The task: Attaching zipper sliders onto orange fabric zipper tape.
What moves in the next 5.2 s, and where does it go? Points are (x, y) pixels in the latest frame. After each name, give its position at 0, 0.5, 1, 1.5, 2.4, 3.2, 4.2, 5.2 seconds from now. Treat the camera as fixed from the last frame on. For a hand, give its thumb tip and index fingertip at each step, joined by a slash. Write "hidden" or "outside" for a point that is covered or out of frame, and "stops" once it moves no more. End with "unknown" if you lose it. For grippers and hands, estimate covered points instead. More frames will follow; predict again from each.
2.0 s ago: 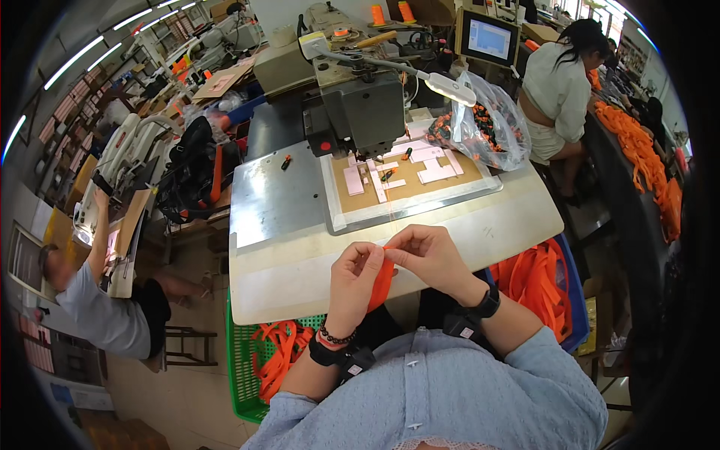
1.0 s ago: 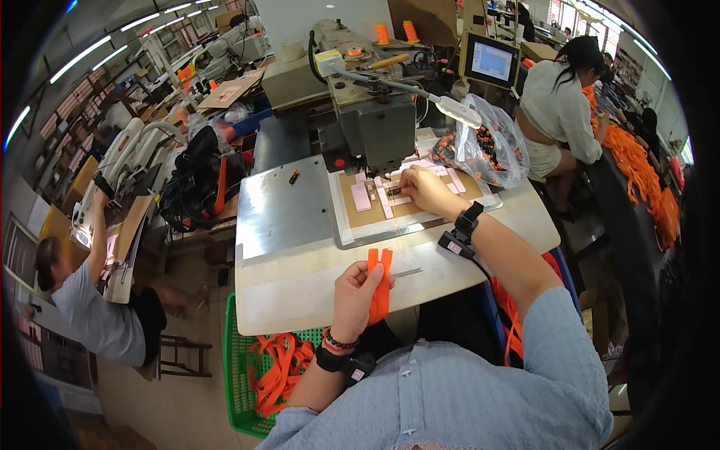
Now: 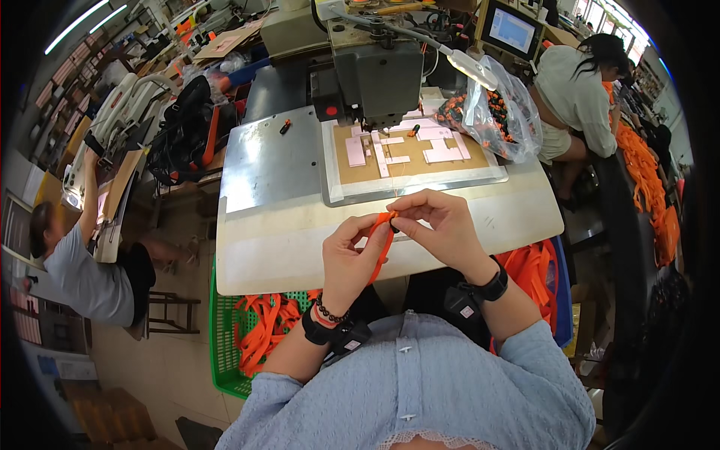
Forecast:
orange zipper tape: (380, 245) (376, 253) (380, 265) stops
black and orange zipper slider: (393, 223) (391, 227) (364, 230) (383, 246) (386, 231) (385, 237) (385, 249) (385, 239)
left hand: (384, 230)/(383, 218) (379, 228)/(383, 220) (341, 223)/(356, 222) (366, 235)/(374, 233) (375, 223)/(385, 221) (378, 231)/(382, 224) (370, 236)/(381, 234) (368, 227)/(380, 229)
right hand: (399, 224)/(396, 208) (400, 218)/(394, 202) (404, 216)/(397, 221) (390, 240)/(389, 236) (392, 219)/(385, 212) (395, 227)/(388, 210) (394, 241)/(390, 218) (392, 235)/(385, 222)

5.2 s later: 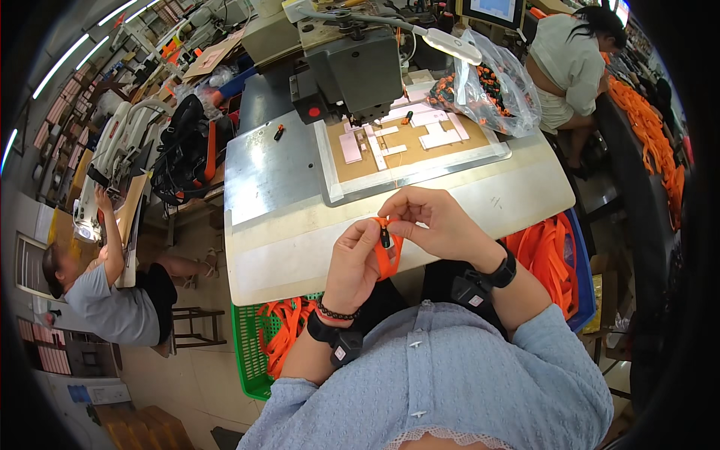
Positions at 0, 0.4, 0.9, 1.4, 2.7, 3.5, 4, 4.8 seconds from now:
orange zipper tape: (386, 261) (386, 261) (384, 264) (384, 266) (385, 264) (280, 303) hidden hidden
black and orange zipper slider: (385, 235) (391, 238) (390, 245) (393, 247) (392, 249) hidden hidden hidden
left hand: (369, 224)/(381, 224) (380, 235)/(384, 223) (381, 243)/(386, 230) (382, 245)/(386, 234) (382, 247)/(385, 237) (242, 341)/(248, 336) (251, 323)/(245, 323) (383, 267)/(393, 253)
right hand: (393, 229)/(385, 217) (399, 227)/(390, 220) (399, 238)/(390, 227) (400, 240)/(391, 231) (400, 241)/(399, 230) (459, 176)/(457, 173) (598, 217)/(593, 217) (557, 260)/(557, 258)

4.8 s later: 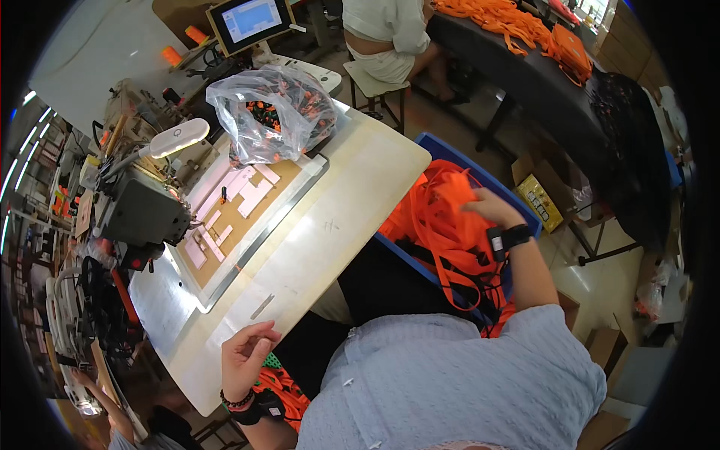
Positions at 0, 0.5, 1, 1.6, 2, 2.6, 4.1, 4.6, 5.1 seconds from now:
bundle of orange zipper tapes: (444, 214) (473, 147) (293, 91) (63, 200) (188, 253) (230, 250) (206, 247) (205, 266) (221, 247)
left hand: (267, 342)/(270, 324) (274, 346)/(284, 329) unknown
right hand: (461, 210)/(462, 206) (491, 156)/(471, 142) (571, 257)/(523, 217) (119, 200)/(100, 171) (241, 199)/(217, 198) (271, 107)/(257, 107) (256, 199)/(237, 195) (239, 234)/(210, 225) (328, 293)/(299, 286)

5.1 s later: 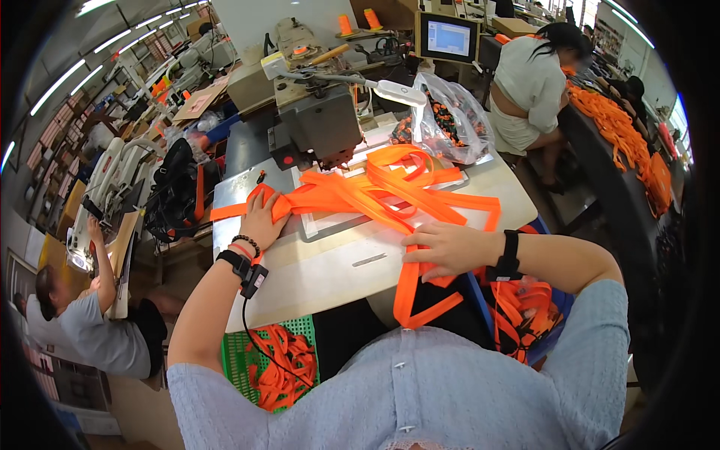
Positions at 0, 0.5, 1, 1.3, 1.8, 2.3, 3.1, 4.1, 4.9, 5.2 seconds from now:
bundle of orange zipper tapes: (354, 197) (364, 189) (357, 191) (361, 195) (359, 193) (340, 191) stops
orange zipper tape: hidden hidden hidden hidden hidden (395, 274) (385, 282) (360, 271) (364, 271) (349, 275)
handful of black and orange zipper sliders: hidden hidden hidden hidden hidden hidden hidden hidden (471, 115) (376, 200)
left hand: (286, 218)/(276, 192) (284, 228)/(265, 184) (287, 247)/(261, 205) (351, 285)/(361, 263) (269, 233)/(281, 215) (383, 296)/(386, 269) (392, 279)/(402, 273) (349, 255)/(368, 257) (354, 250)/(373, 254) (336, 256)/(356, 257)
right hand: (426, 277)/(408, 259) (403, 117)/(396, 112) (414, 212)/(405, 205) (448, 250)/(449, 232) (485, 184)/(480, 170) (408, 283)/(403, 268) (401, 244)/(402, 243) (433, 132)/(433, 115) (469, 96)/(461, 100) (360, 178)/(360, 188)

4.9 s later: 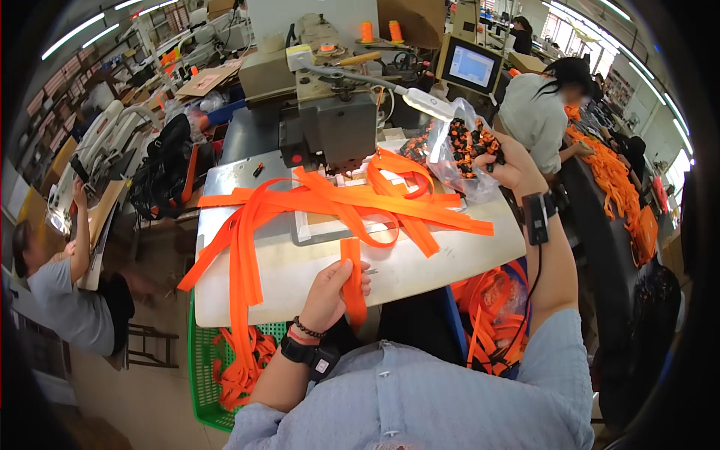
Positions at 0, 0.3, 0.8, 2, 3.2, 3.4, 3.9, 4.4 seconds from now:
orange zipper tape: (353, 283) (338, 285) (320, 287) (356, 287) (363, 285) stops
handful of black and orange zipper sliders: (481, 146) (377, 215) (333, 235) stops
left hand: (346, 261)/(365, 267) (327, 265)/(347, 269) (310, 267)/(323, 264) (358, 269)/(359, 264) (351, 257)/(354, 256) (354, 264)/(355, 256) (360, 267)/(360, 255) (359, 268)/(360, 257)
right hand: (484, 128)/(475, 130) (366, 189)/(364, 200) (339, 239)/(326, 228) (380, 263)/(379, 252) (377, 257)/(378, 254) (378, 254)/(378, 243) (374, 260)/(373, 239) (374, 266)/(371, 243)

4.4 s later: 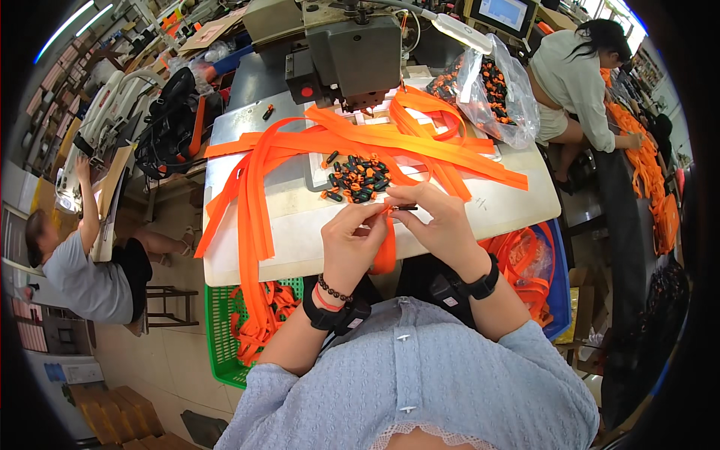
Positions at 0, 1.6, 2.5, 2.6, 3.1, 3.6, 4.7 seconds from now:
orange zipper tape: (385, 242) (376, 254) stops
black and orange zipper slider: (403, 207) (370, 233) stops
left hand: (381, 217)/(382, 205) (357, 224)/(367, 220) (365, 227)/(372, 218) (366, 227)/(373, 218) (362, 221)/(372, 216) (363, 223)/(372, 219) (366, 225)/(373, 222)
right hand: (398, 215)/(395, 189) (380, 225)/(375, 213) (384, 226)/(376, 210) stops

